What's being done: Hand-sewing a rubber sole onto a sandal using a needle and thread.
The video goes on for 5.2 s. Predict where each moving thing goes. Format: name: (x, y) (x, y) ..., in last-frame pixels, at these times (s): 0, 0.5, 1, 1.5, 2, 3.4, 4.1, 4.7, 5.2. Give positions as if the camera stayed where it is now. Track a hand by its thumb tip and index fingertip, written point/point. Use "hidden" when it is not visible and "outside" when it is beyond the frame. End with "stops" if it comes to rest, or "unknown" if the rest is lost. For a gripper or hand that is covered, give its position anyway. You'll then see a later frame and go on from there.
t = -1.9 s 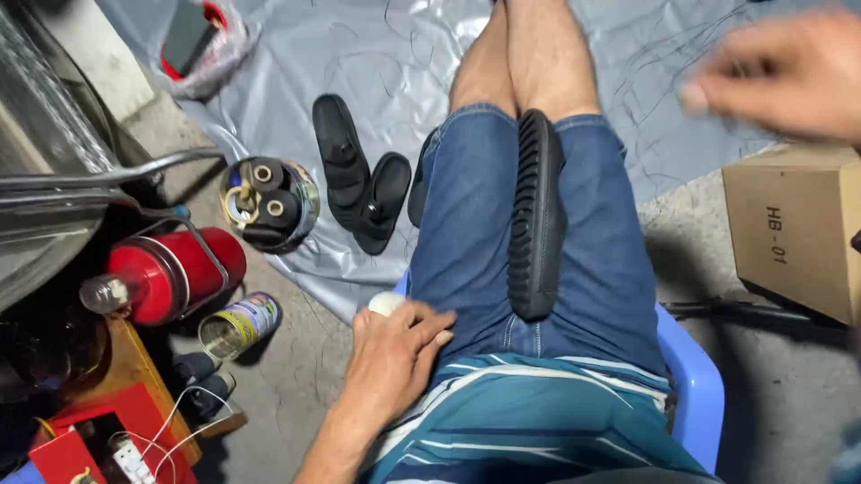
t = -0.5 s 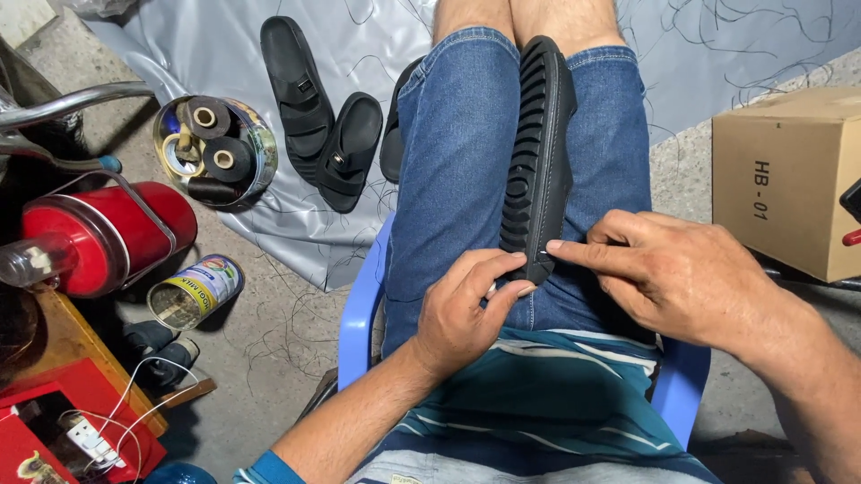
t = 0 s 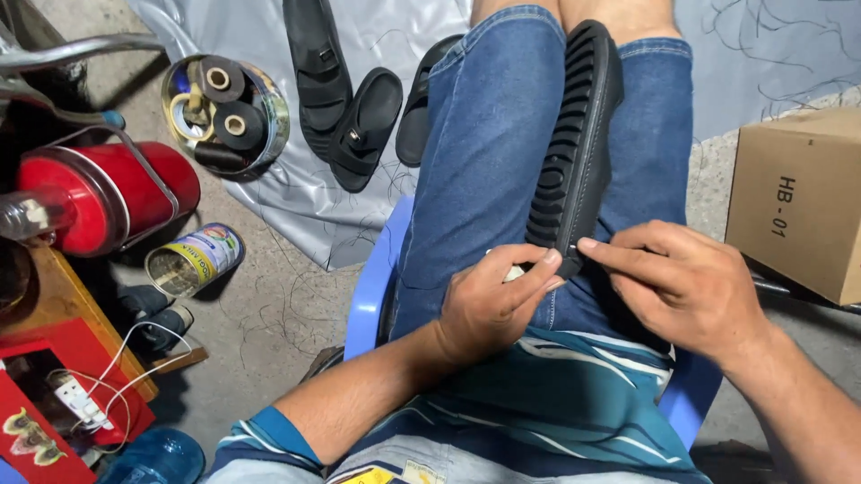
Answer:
black rubber sandal with ribbed sole: (574, 148) (586, 150) (590, 160) (586, 171) stops
sewing awl needle with black thread: (576, 247) (571, 266) hidden hidden hidden hidden (617, 367) (625, 213) (633, 218)
left hand: (558, 278)/(556, 258) (542, 295)/(566, 277) (563, 302)/(576, 295) (535, 291)/(570, 236) (526, 290)/(589, 254) (557, 304)/(565, 299) (560, 307)/(565, 300) (556, 307)/(566, 294) (544, 377)/(559, 356)
right hand: (620, 259)/(587, 246) (601, 290)/(590, 267) (609, 296)/(586, 265) (601, 302)/(581, 269) (613, 328)/(581, 266) unknown

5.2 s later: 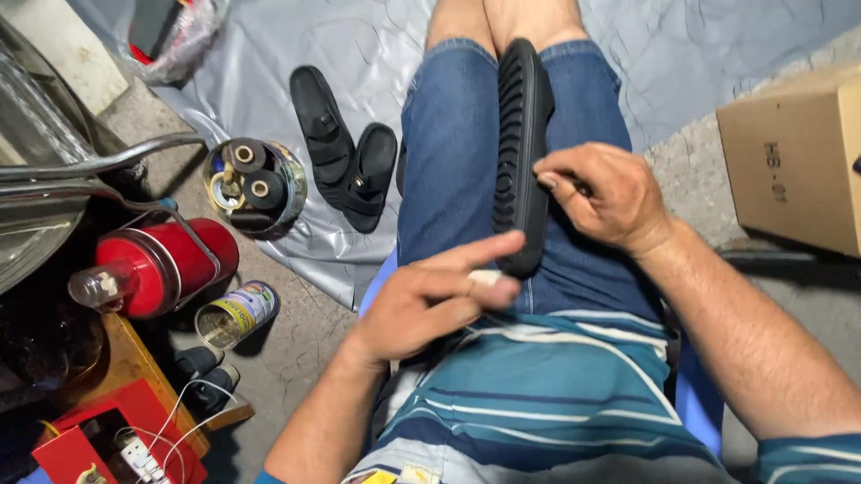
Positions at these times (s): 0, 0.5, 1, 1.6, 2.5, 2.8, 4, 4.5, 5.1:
black rubber sandal with ribbed sole: (522, 156) (518, 154) (513, 159) (513, 146) (508, 144) (514, 140) (516, 126) (540, 147) (526, 160)
sewing awl needle with black thread: (558, 179) (549, 181) (537, 242) (531, 230) (523, 227) (527, 225) (576, 216) (558, 220) outside
left hand: (483, 310)/(495, 293) (489, 253)/(503, 228) (488, 261)/(480, 235) (515, 261)/(505, 235) (519, 258)/(509, 237) (504, 266)/(516, 241) (544, 237)/(551, 221) (524, 242)/(531, 237) (524, 262)/(532, 244)
right hand: (540, 166)/(536, 160) (538, 178)/(535, 173) (592, 260)/(545, 236) (582, 240)/(534, 224) (551, 229)/(533, 221) (546, 236)/(540, 220) (630, 245)/(580, 211) (563, 244)/(568, 248) outside

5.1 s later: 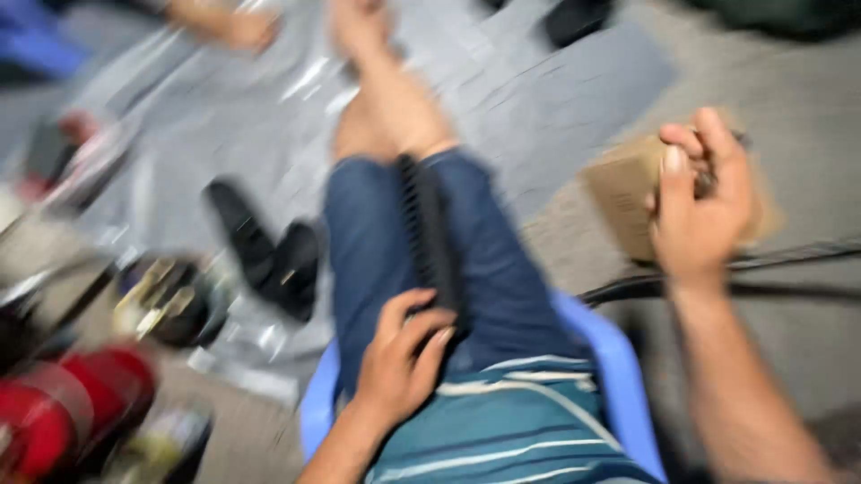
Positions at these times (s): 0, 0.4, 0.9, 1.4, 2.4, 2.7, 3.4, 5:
black rubber sandal with ribbed sole: (430, 245) (429, 234) (426, 234) (427, 233) (420, 226) (418, 225) (419, 229) (423, 235)
sewing awl needle with black thread: (704, 177) (474, 285) (475, 279) (473, 293) (445, 289) (437, 288) (443, 289) hidden
left hand: (443, 331)/(448, 313) (414, 332)/(421, 315) (428, 324)/(429, 292) (323, 299)/(315, 297) (440, 318)/(433, 298) (445, 317)/(431, 299) (416, 303)/(424, 288) (420, 319)/(424, 285)
right hand: (663, 162)/(651, 159) (468, 288)/(460, 282) (452, 283)/(446, 279) (507, 295)/(468, 280) (479, 305)/(451, 282) (453, 289)/(448, 285) (473, 301)/(452, 282) unknown

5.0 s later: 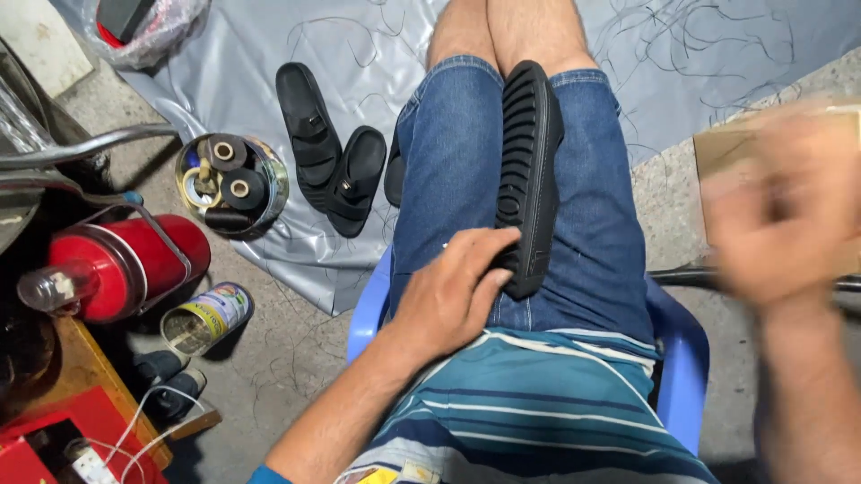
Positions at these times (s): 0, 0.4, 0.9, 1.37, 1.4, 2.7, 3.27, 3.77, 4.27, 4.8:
sewing awl needle with black thread: hidden (578, 239) (569, 229) (543, 240) (543, 241) (531, 236) (537, 233) (570, 242) (604, 251) (559, 246)
left hand: (501, 274)/(513, 237) (503, 340)/(521, 311) (432, 250)/(454, 232) (529, 276)/(518, 245) (528, 276)/(518, 244) (511, 270)/(513, 246) (498, 232)/(499, 211) (497, 257)/(546, 222) (552, 241)/(559, 235) (537, 279)/(536, 271)

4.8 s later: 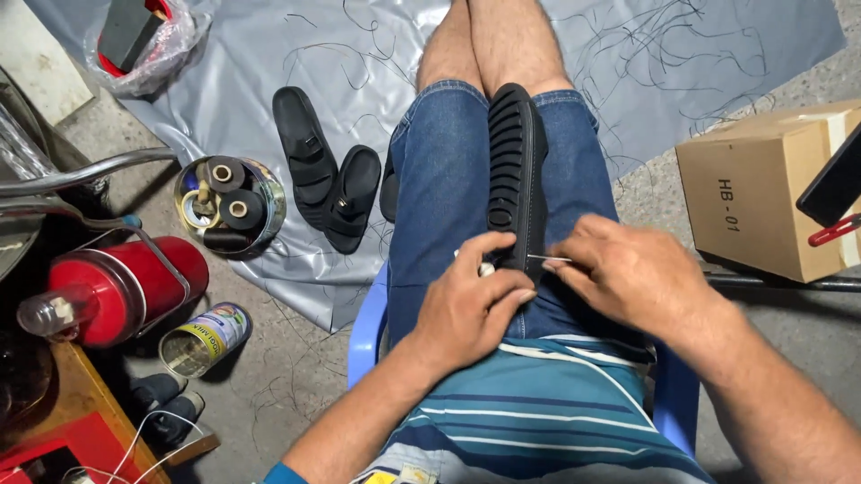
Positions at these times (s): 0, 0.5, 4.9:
left hand: (525, 290)/(525, 283) (489, 283)/(496, 236) (508, 286)/(504, 246)
right hand: (549, 269)/(559, 252) (762, 181)/(761, 158) (533, 277)/(531, 272)

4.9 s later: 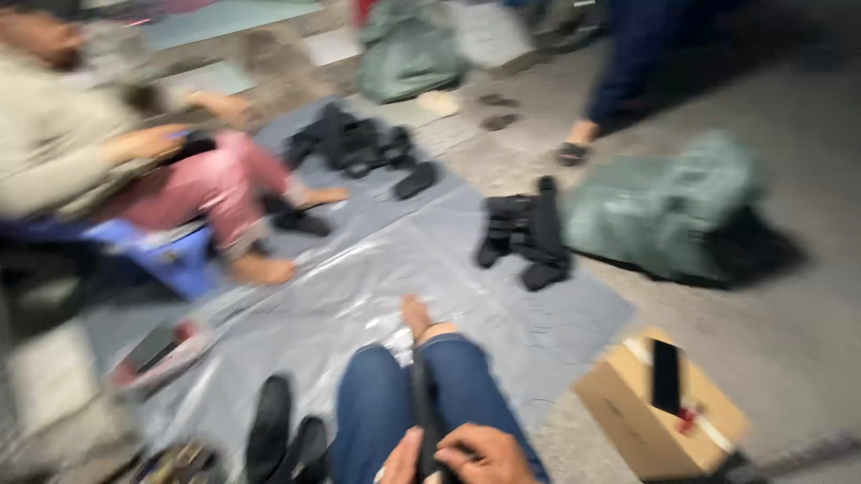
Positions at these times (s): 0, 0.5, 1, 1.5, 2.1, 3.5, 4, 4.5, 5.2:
black rubber sandal with ribbed sole: (426, 410) (444, 406) (433, 407) (412, 407) (417, 391) (417, 388) (419, 390) (425, 397) (421, 386)
sewing awl needle with black thread: hidden hidden hidden outside (444, 448) (439, 440) (441, 443) hidden hidden
left hand: (427, 467)/(421, 432) outside outside outside/(394, 455) (433, 473)/(421, 447) (439, 476)/(428, 441) (421, 452)/(432, 443) (411, 461)/(446, 423) (464, 440)/(472, 445)

